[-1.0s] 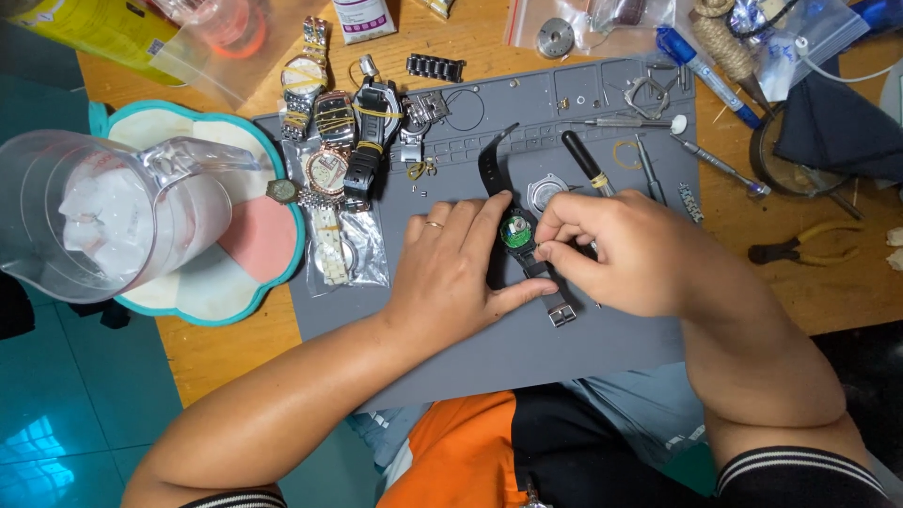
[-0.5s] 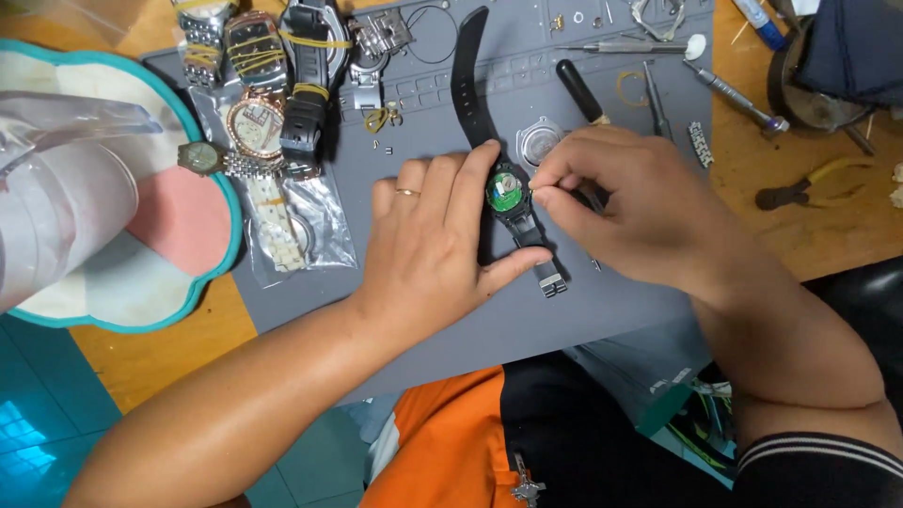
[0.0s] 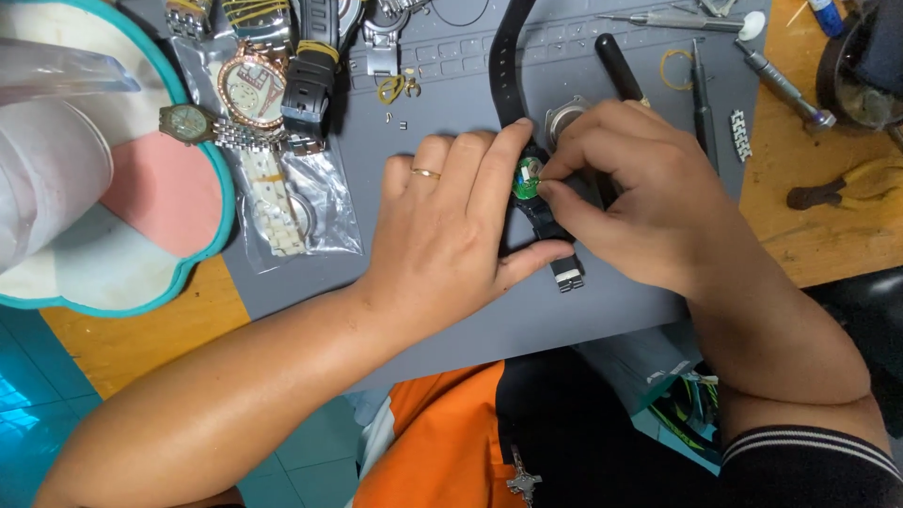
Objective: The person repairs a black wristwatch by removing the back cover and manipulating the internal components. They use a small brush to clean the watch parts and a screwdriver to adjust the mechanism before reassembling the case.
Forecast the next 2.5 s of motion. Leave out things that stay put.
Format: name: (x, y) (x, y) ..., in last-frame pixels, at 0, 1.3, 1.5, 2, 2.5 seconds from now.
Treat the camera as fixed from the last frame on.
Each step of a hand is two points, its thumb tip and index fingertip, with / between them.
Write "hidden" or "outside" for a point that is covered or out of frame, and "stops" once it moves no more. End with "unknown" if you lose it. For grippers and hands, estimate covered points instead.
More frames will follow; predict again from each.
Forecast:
right hand: (551, 186)/(548, 181) (582, 190)/(549, 184) (572, 200)/(550, 182) (584, 202)/(542, 178) (573, 222)/(541, 183)

